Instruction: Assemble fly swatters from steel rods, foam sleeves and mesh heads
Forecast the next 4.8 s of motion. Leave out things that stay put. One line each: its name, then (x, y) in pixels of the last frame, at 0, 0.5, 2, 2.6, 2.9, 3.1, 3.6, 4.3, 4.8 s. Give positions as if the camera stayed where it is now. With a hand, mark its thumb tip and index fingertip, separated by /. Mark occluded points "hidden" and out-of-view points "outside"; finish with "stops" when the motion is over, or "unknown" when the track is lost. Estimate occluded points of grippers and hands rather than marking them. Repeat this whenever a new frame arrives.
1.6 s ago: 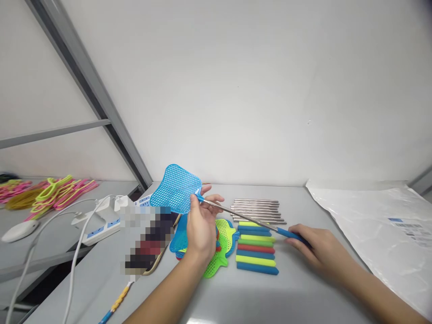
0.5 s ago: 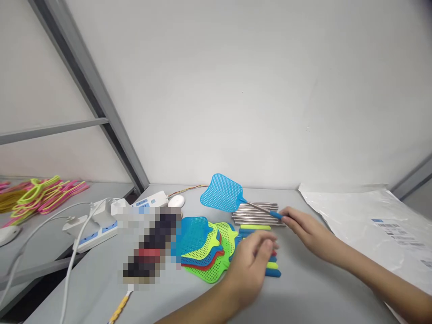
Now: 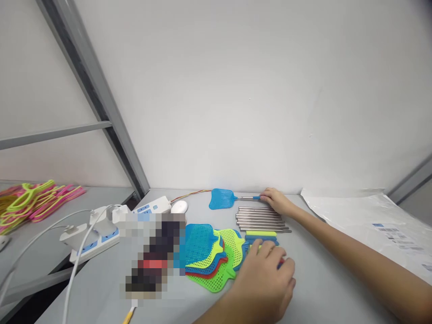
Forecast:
telescopic steel rod: hidden hidden (267, 207) (297, 191) (326, 218) (323, 222) (312, 220) (307, 243) (304, 243)
blue foam sleeve: (275, 279) (275, 279) (275, 279) (275, 279) (275, 279) (275, 279) (275, 279) (275, 279) (287, 302)
left hand: (297, 285)/(291, 270) (273, 256)/(273, 248) (259, 249)/(249, 242) (248, 236)/(243, 228) (225, 239)/(228, 228) (215, 242)/(221, 233) (233, 237)/(233, 234) (266, 280)/(264, 279) (277, 305)/(280, 301)
right hand: (261, 196)/(258, 200) (267, 201)/(262, 203) (287, 211)/(282, 210) (320, 196)/(315, 200) (334, 193)/(329, 198) (326, 197)/(322, 204) (308, 223)/(306, 233) (297, 243)/(298, 250) (295, 243)/(295, 248)

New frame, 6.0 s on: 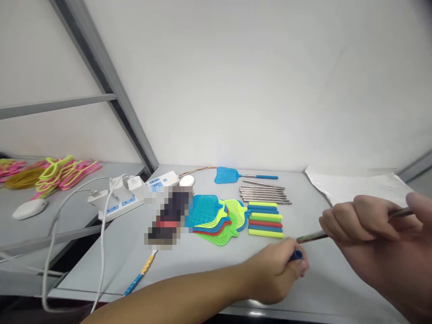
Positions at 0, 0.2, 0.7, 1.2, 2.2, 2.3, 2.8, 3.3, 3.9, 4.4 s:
telescopic steel rod: (354, 225) (375, 230) (333, 229) (324, 247) (315, 248) (317, 248) (315, 249) (322, 248) outside outside
blue foam sleeve: (296, 256) (297, 253) (296, 253) (298, 259) hidden hidden hidden hidden (299, 258) (292, 269)
left hand: (305, 265)/(307, 267) (307, 262)/(303, 269) (307, 259)/(303, 267) (302, 265)/(308, 276) (303, 262)/(312, 279) (304, 262)/(313, 278) (305, 264)/(313, 284) (308, 264)/(314, 281) (317, 249)/(299, 249) (285, 241)/(315, 273)
right hand: (415, 190)/(405, 237) outside (356, 193)/(354, 239) (336, 233)/(329, 262) (322, 231)/(319, 259) (320, 231)/(319, 259) (313, 233)/(314, 261) (320, 236)/(319, 263) (379, 304)/(347, 282) outside

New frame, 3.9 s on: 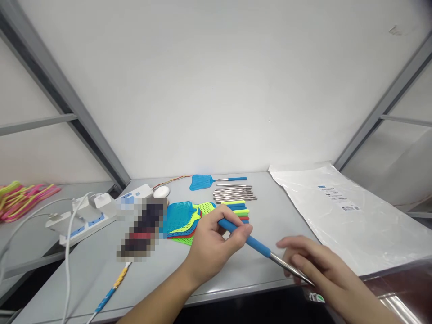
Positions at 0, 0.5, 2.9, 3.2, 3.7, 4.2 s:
telescopic steel rod: (287, 266) (271, 289) (236, 250) (212, 233) (174, 244) (160, 237)
blue foam sleeve: (246, 237) (245, 250) (213, 252) (191, 248) (159, 268) (149, 290)
left hand: (248, 225)/(239, 228) (224, 222)/(243, 240) (184, 247)/(202, 252) (168, 261)/(166, 281) (161, 277)/(165, 272) (157, 245)/(163, 263)
right hand: (294, 255)/(281, 248) (265, 299)/(266, 311) (236, 258)/(239, 266) (212, 236)/(211, 242) (169, 250)/(175, 256) (173, 214)/(182, 207)

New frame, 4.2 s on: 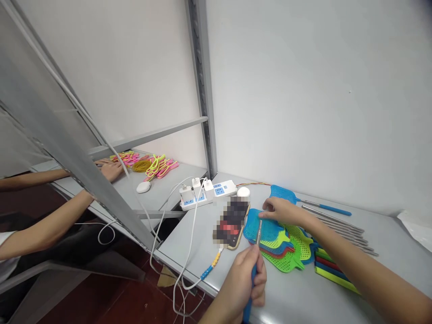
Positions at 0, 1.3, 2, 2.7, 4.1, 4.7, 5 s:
telescopic steel rod: (259, 238) (382, 260) (370, 265) (370, 264) (327, 226) (329, 222) (328, 221)
blue foam sleeve: (250, 286) (371, 297) (357, 295) (353, 294) (348, 251) (350, 244) (346, 239)
blue mesh swatter head: (263, 227) (428, 220) (402, 220) (405, 226) (294, 185) (291, 187) (288, 190)
left hand: (256, 244)/(261, 266) (386, 250)/(409, 262) (371, 248)/(383, 275) (377, 250)/(377, 272) (314, 197)/(333, 206) (316, 197)/(331, 212) (314, 200)/(327, 212)
right hand: (260, 216)/(266, 212) outside (417, 225)/(406, 230) (412, 229)/(405, 229) (348, 260)/(331, 243) (352, 249)/(333, 236) (354, 249)/(337, 233)

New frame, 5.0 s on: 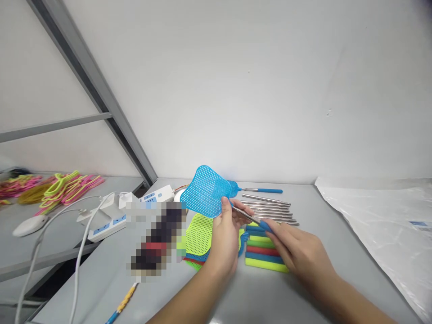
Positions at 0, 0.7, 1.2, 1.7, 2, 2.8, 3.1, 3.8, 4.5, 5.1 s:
telescopic steel rod: (246, 215) (251, 223) (255, 226) (241, 221) (255, 223) (237, 208) (219, 204) (209, 193) (194, 189) (208, 198)
blue foam sleeve: (267, 228) (270, 238) (269, 242) (273, 245) hidden hidden hidden hidden hidden hidden
blue mesh swatter head: (206, 191) (215, 189) (221, 193) (192, 185) (212, 184) (180, 166) (145, 156) (119, 133) (67, 128) (104, 149)
left hand: (226, 197)/(243, 207) (235, 198)/(251, 210) (240, 201)/(253, 214) (209, 189)/(223, 196) (248, 206)/(264, 217) (250, 210)/(266, 221) (213, 192)/(225, 202) (229, 198)/(242, 210) (244, 211)/(263, 221) (237, 206)/(257, 218)
right hand: (271, 236)/(260, 223) (266, 237)/(263, 250) (266, 239)/(267, 258) (263, 246)/(264, 259) (266, 238)/(271, 258) (270, 238)/(274, 258) (266, 237)/(277, 259) (268, 233)/(281, 255) (275, 235)/(289, 256) (277, 235)/(289, 255)

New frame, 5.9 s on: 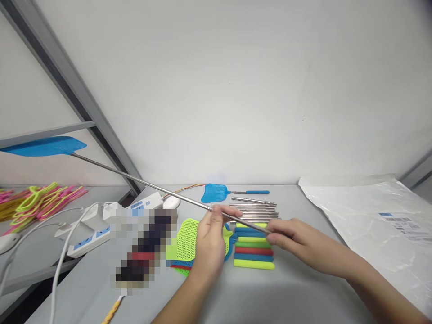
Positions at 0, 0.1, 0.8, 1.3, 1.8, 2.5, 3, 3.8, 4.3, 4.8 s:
telescopic steel rod: (172, 193) (173, 194) (176, 196) (175, 208) (184, 233) (189, 213) (198, 221) (221, 220) (242, 213) (238, 215)
blue foam sleeve: hidden hidden (316, 232) (310, 213) hidden hidden hidden hidden (311, 229) (305, 231)
blue mesh swatter head: (46, 146) (47, 143) (18, 158) (32, 205) (51, 202) (77, 198) (78, 202) (125, 203) (159, 194) (158, 194)
left hand: (219, 207)/(235, 215) (198, 201)/(214, 209) (204, 197)/(214, 200) (232, 206)/(237, 205) (264, 226)/(268, 219) (233, 207)/(227, 233) (249, 217)/(245, 246) (234, 210)/(232, 236) (189, 200)/(206, 212) (176, 199)/(187, 183)
right hand: (268, 235)/(279, 250) (270, 235)/(284, 251) (301, 230)/(306, 241) (301, 212)/(296, 210) (286, 227)/(281, 225) (295, 227)/(287, 222) (288, 234)/(282, 230) (293, 234)/(286, 228) (302, 228)/(296, 224) (296, 231)/(289, 228)

